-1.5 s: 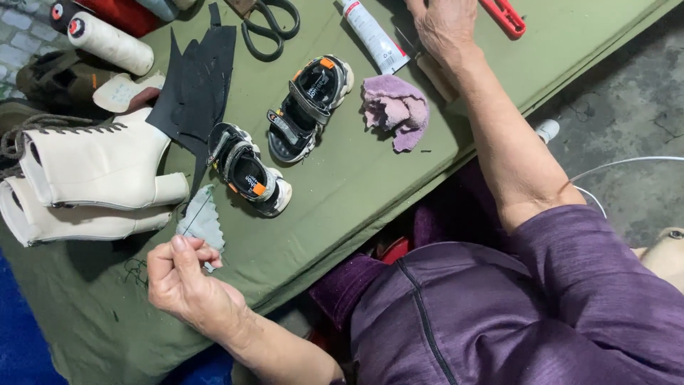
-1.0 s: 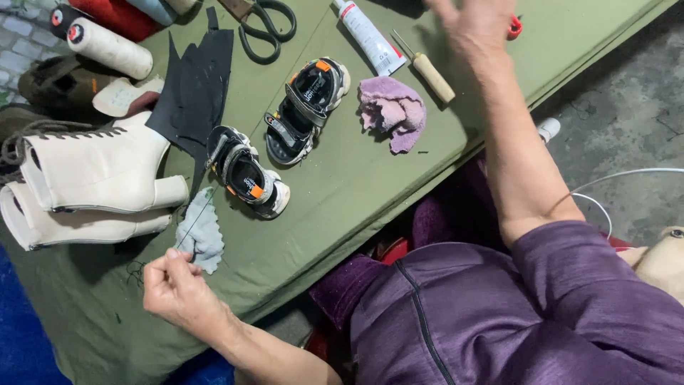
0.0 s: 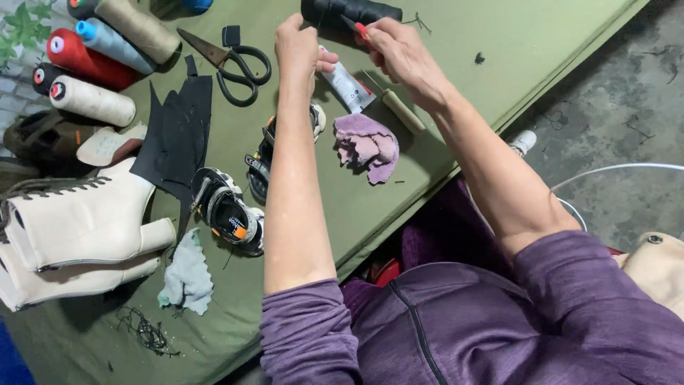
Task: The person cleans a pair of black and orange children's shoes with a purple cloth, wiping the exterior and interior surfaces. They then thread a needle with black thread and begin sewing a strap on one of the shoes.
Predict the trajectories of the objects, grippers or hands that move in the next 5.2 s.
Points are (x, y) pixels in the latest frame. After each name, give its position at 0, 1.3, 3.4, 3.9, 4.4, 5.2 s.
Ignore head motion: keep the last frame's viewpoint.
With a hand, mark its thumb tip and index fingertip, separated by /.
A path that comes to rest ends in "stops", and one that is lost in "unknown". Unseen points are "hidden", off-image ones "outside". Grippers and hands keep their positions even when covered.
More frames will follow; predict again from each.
length of black thread: (318, 34) (318, 44) hidden outside outside (295, 349)
red utility knife: (361, 31) (316, 30) hidden hidden hidden hidden
left hand: (307, 37)/(308, 19) (311, 39)/(321, 36) (175, 241)/(182, 226) outside outside (253, 371)/(261, 360)
right hand: (373, 31)/(365, 46) (323, 16)/(325, 43) (255, 294)/(205, 250) (338, 359)/(340, 344) (334, 332)/(340, 314) (314, 324)/(316, 311)

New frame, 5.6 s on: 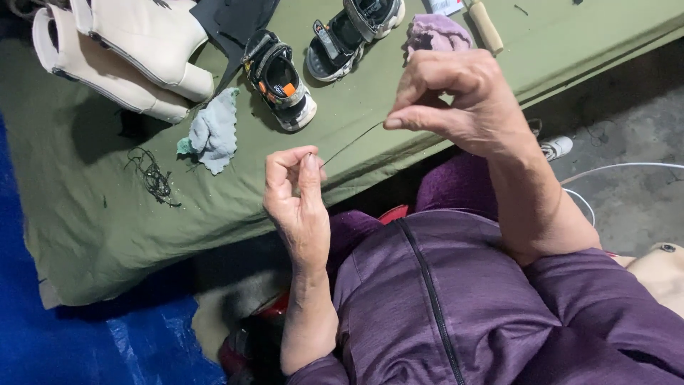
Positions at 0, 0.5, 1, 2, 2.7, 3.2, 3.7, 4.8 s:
length of black thread: (352, 143) (354, 151) (360, 151) (377, 116) (423, 87) (392, 89) (358, 109) (352, 94)
left hand: (306, 158)/(314, 158) (348, 156)/(352, 156) (358, 158)/(357, 163) (358, 152)/(360, 148) (352, 144)/(356, 147) (319, 128)/(322, 138) (351, 110)/(351, 120) (361, 106)/(358, 96)
right hand: (379, 129)/(395, 122) (358, 157)/(370, 148) (362, 145)/(367, 141) (399, 64)/(399, 73) unknown

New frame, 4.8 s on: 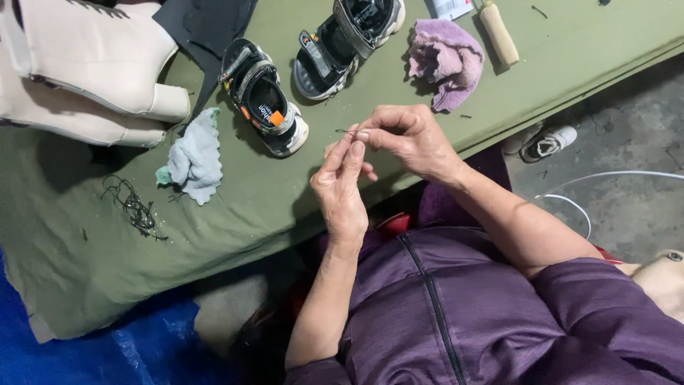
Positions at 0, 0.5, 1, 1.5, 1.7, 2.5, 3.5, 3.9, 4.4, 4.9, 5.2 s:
black and orange child's sandal: (347, 43) (347, 43) (343, 44) (358, 50) (361, 53) (372, 61) (368, 68) (373, 64) (391, 56) (378, 58) (374, 59)
length of black thread: (348, 132) (329, 156) (276, 148) (235, 142) (219, 143) (301, 208) (302, 203) (306, 205) (319, 198) (315, 197) (314, 194)
wooden-handled awl: (497, 31) (497, 31) (497, 31) (497, 31) (497, 31) (494, 20) (356, 107) (359, 103) (373, 98) (356, 98) (351, 95)
left hand: (359, 146)/(355, 131) (301, 152)/(305, 152) (99, 220)/(119, 222) (238, 148)/(238, 151) (223, 147)/(230, 152) (336, 116)/(337, 118) (339, 114)/(338, 118) (352, 112)/(348, 118) (353, 106)/(351, 116) (343, 105)/(341, 114) (340, 106)/(339, 115)
right hand: (354, 139)/(360, 145) (337, 157)/(339, 162) (338, 83)/(338, 49) (359, 77)/(358, 45) (359, 90)/(360, 57) (492, 18)/(509, 11) (378, 126)/(369, 111) (378, 125)/(369, 108) (394, 123)/(381, 100) (377, 121)/(365, 101) (374, 118)/(360, 100)

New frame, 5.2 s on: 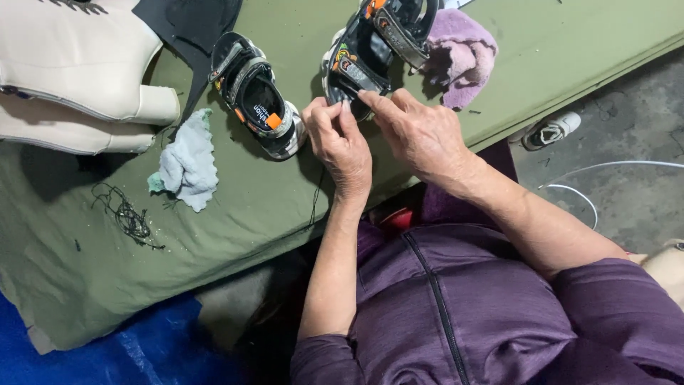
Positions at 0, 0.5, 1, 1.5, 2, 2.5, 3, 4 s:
length of black thread: (316, 199) (316, 201) (320, 199) (321, 197) (324, 196) (327, 195) (330, 194) hidden
left hand: (342, 104)/(341, 114) (343, 104)/(343, 114) (333, 99)/(332, 105) (337, 93)/(337, 105) (331, 89)/(333, 100) stops
right hand: (379, 116)/(364, 96) (379, 116)/(368, 98) (381, 117)/(368, 98) (391, 119)/(376, 99) (395, 118)/(376, 93) (387, 116)/(369, 94) (381, 108)/(365, 91) (372, 98)/(370, 89)

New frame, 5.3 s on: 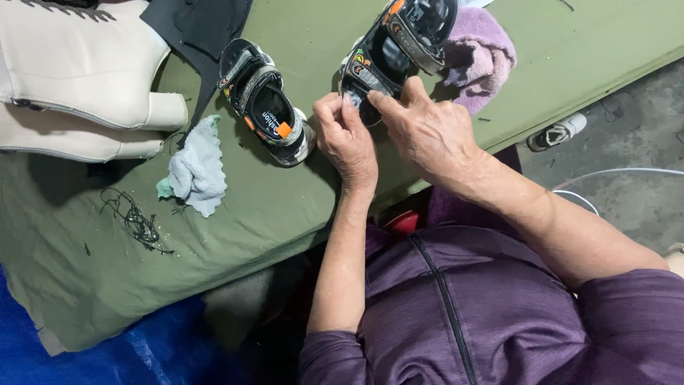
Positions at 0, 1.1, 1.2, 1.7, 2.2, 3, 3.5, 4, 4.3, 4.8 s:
black and orange child's sandal: (395, 56) (393, 40) (393, 39) (402, 45) (401, 42) (406, 40) (409, 37) (399, 7) outside (400, 27)
wooden-handled awl: (364, 91) (358, 80) (358, 78) (368, 78) (365, 79) (372, 79) (371, 76) (369, 69) (367, 65) (365, 59)
left hand: (344, 97)/(345, 105) (344, 86)/(344, 95) (344, 85)/(343, 94) (348, 84)/(340, 87) (353, 80)/(340, 80) (359, 82)/(341, 79) (359, 82)/(350, 85) (350, 77)/(346, 83) (347, 72)/(346, 85) (347, 74)/(343, 78)
right hand: (388, 119)/(373, 96) (376, 85)/(384, 89) (376, 85)/(386, 90) (392, 103)/(377, 85) (389, 101)/(374, 85) (397, 105)/(379, 83) (405, 95)/(387, 85) (385, 53)/(389, 73) (382, 49)/(381, 70) (387, 75)/(374, 69)

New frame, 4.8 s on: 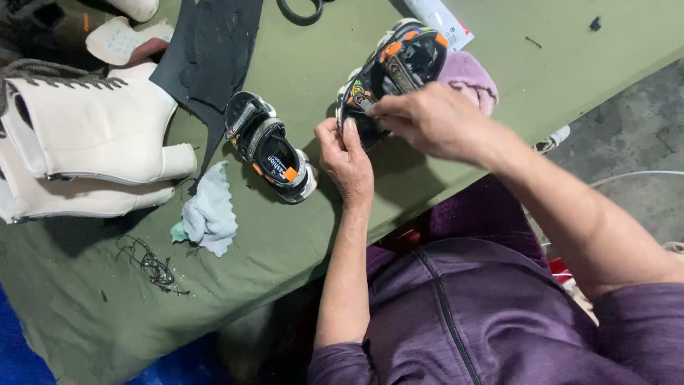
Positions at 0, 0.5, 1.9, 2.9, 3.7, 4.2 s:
black and orange child's sandal: (391, 79) (401, 87) (395, 135) (397, 131) (401, 138) (405, 142)
wooden-handled awl: (363, 111) (371, 123) (481, 90) (437, 64) (447, 81) (423, 109)
left hand: (347, 122)/(343, 125) (359, 126)/(349, 130) (362, 122)/(354, 102) (328, 54)/(320, 32) (390, 105)/(374, 109) (402, 111)/(377, 100)
right hand: (384, 125)/(372, 118) (394, 141)/(381, 125) (433, 123)/(453, 75) (412, 84)/(430, 81) (451, 85)/(434, 85) (445, 131)/(431, 108)

